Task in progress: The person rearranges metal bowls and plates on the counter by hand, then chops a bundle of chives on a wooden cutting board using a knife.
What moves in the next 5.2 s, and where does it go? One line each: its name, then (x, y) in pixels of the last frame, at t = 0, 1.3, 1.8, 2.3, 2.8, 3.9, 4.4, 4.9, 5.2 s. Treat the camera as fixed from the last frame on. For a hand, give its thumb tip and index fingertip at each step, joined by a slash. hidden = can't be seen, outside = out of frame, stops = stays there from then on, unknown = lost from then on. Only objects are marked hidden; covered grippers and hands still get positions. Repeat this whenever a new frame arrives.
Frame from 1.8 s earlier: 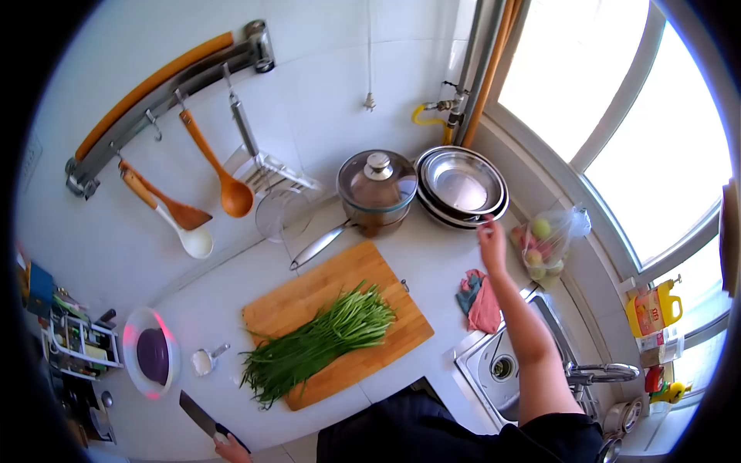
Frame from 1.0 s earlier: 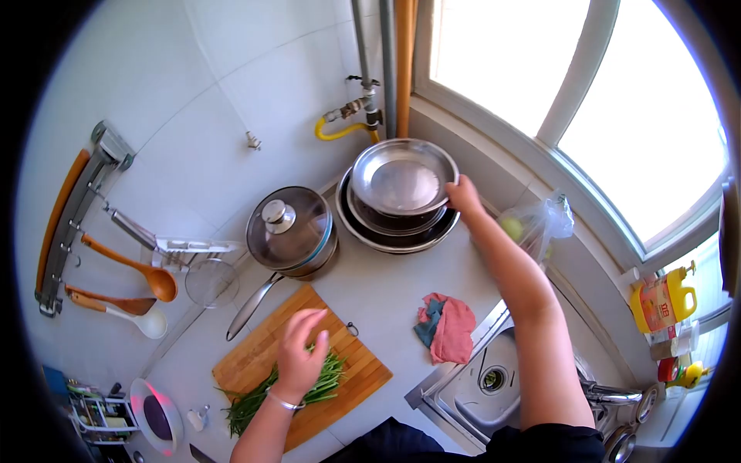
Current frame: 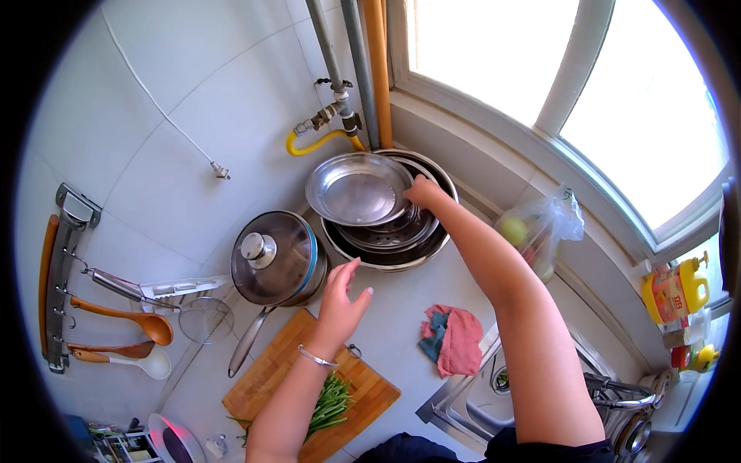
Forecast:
shallow steel plate: (359, 189) (464, 119) (473, 97) (404, 181) (386, 214) (376, 224) stops
perforated steel steamer plate: (388, 225) (442, 172) (448, 148) (396, 224) hidden hidden hidden hidden hidden
steel mixing bowl: (388, 236) (386, 213) (392, 204) (374, 405) (327, 428) (437, 313) (413, 339) stops
black-handled cleaver knife: outside outside outside outside outside outside outside outside (291, 450)
left hand: (368, 293)/(358, 262) (392, 262)/(383, 258) (383, 260)/(386, 255) outside outside (362, 456)/(367, 447) outside outside (287, 434)/(259, 407)
right hand: (403, 194)/(419, 185) (501, 152)/(500, 154) (511, 136)/(508, 138) (445, 196)/(444, 198) (413, 207)/(428, 194) (475, 336)/(477, 317) (438, 380)/(437, 361) outside (351, 462)/(343, 448)

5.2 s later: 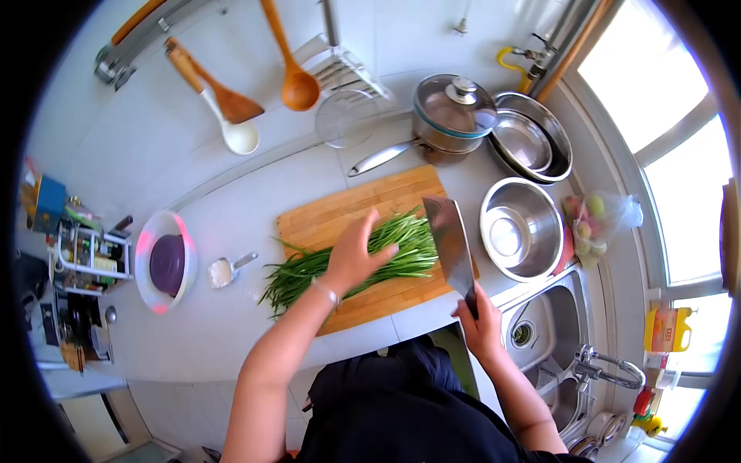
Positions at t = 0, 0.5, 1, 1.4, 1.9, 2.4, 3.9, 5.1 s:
black-handled cleaver knife: (450, 245) (490, 256) (456, 227) (437, 231) (419, 235) (422, 237) (397, 218) (414, 230)
bundle of green chives: (351, 262) (359, 269) (357, 274) (348, 277) (335, 288) stops
left hand: (395, 254)/(373, 216) (407, 290)/(417, 233) (408, 277)/(404, 222) (400, 282)/(396, 224) (388, 285)/(369, 236) (401, 295)/(390, 235) (392, 273)/(388, 237) (392, 272)/(384, 233)
right hand: (456, 306)/(463, 282) (485, 309)/(491, 287) (465, 271)/(460, 245) (446, 279)/(444, 254) (439, 280)/(432, 256) (445, 279)/(444, 255) (427, 268)/(416, 241) (442, 283)/(433, 257)

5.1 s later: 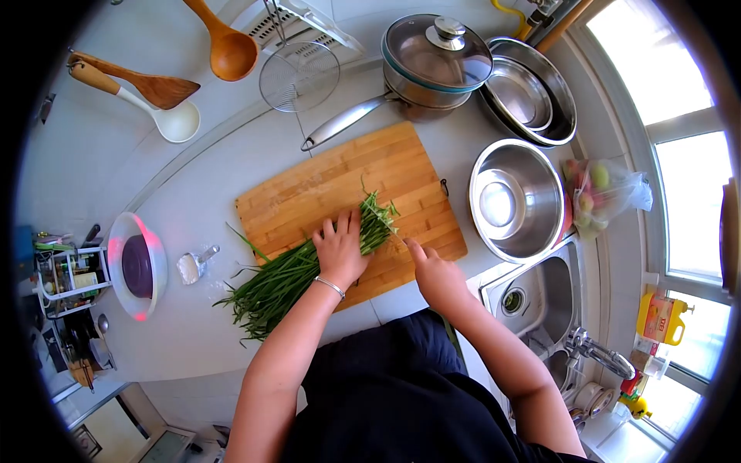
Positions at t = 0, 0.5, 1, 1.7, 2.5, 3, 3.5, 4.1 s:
black-handled cleaver knife: (386, 219) (388, 205) (385, 201) (386, 220) (384, 219) (372, 216) (383, 228) (381, 217)
right hand: (424, 270)/(413, 240) (423, 251)/(414, 223) (415, 243)/(409, 219) (430, 271)/(420, 243) (426, 270)/(414, 241) (406, 262)/(394, 235) (423, 276)/(416, 252) (418, 268)/(410, 241)

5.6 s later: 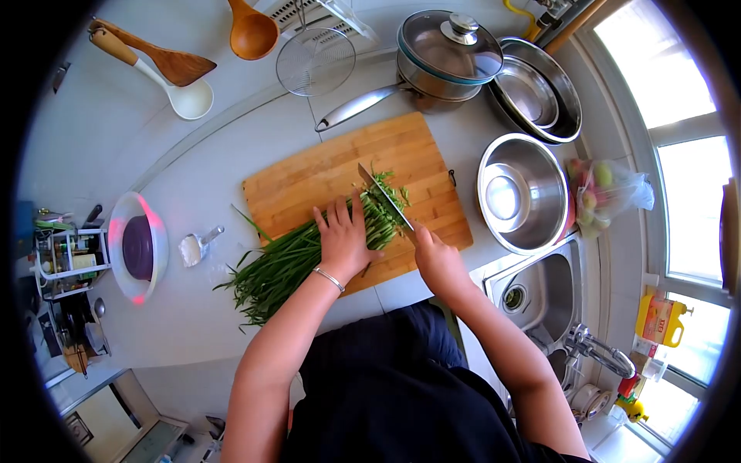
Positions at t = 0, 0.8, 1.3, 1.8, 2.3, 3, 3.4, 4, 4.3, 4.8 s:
black-handled cleaver knife: (384, 196) (370, 197) (373, 206) (379, 210) (364, 203) (374, 215) (364, 201) (370, 216) (359, 203) (369, 215)
bundle of green chives: (306, 251) (301, 255) (300, 255) (300, 256) (299, 255) (297, 256) (294, 257) stops
right hand: (421, 249)/(415, 224) (406, 243)/(398, 221) (412, 259)/(402, 234) (419, 256)/(414, 236) (398, 246)/(391, 227) (414, 265)/(406, 241) (399, 247)/(392, 224) (409, 267)/(401, 241) (395, 252)/(386, 228) (411, 264)/(402, 242)

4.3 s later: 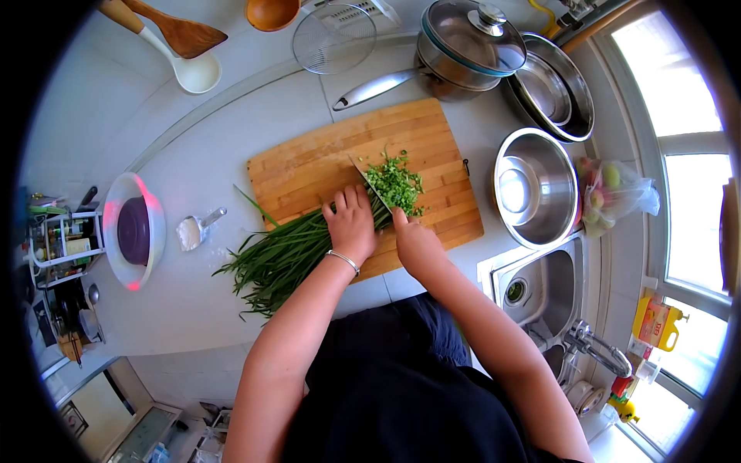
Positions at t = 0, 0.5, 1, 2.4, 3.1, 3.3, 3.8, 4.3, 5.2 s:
black-handled cleaver knife: (373, 188) (385, 201) (372, 189) (376, 197) (370, 192) (372, 202) (362, 192) (364, 202) (367, 200)
left hand: (377, 232)/(358, 187) (377, 231)/(355, 188) (377, 230)/(355, 188) (369, 238)/(346, 189) (368, 235)/(344, 189) (368, 235)/(345, 194) (367, 236)/(346, 196) (368, 235)/(345, 200) (369, 241)/(340, 191)
right hand: (408, 240)/(400, 215) (427, 254)/(418, 231) (403, 237)/(397, 215) (417, 252)/(408, 226) (408, 242)/(400, 219) (415, 254)/(404, 229) (398, 238)/(387, 207) (409, 256)/(395, 222) (412, 251)/(397, 211)

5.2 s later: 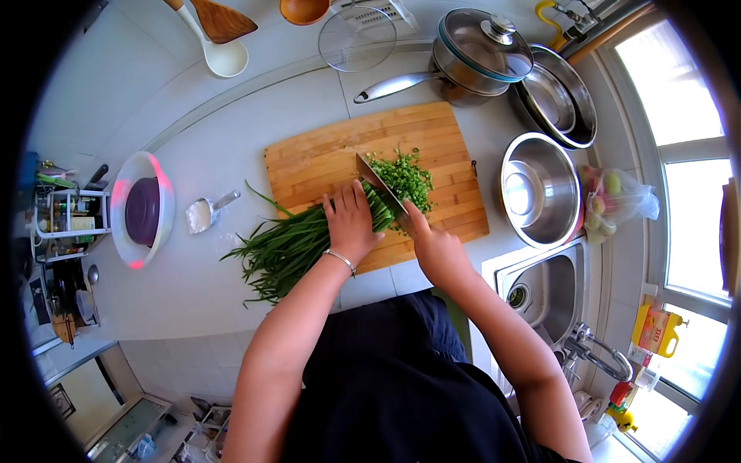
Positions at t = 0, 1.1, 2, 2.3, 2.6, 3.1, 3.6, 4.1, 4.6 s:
black-handled cleaver knife: (382, 189) (377, 189) (372, 190) (362, 182) (371, 185) (376, 192) (370, 181) (364, 185) (365, 188)
left hand: (380, 232)/(355, 181) (376, 228)/(354, 194) (374, 228)/(352, 194) (373, 226)/(354, 195) (375, 223)/(353, 183) (372, 229)/(347, 185) (371, 227)/(348, 186) (372, 228)/(348, 189) (370, 227)/(340, 186)
right hand: (423, 240)/(410, 200) (419, 241)/(403, 201) (415, 242)/(397, 204) (402, 234)/(387, 197) (403, 229)/(392, 191) (419, 241)/(403, 205) (405, 228)/(393, 190) (405, 235)/(390, 197) (410, 237)/(394, 194)

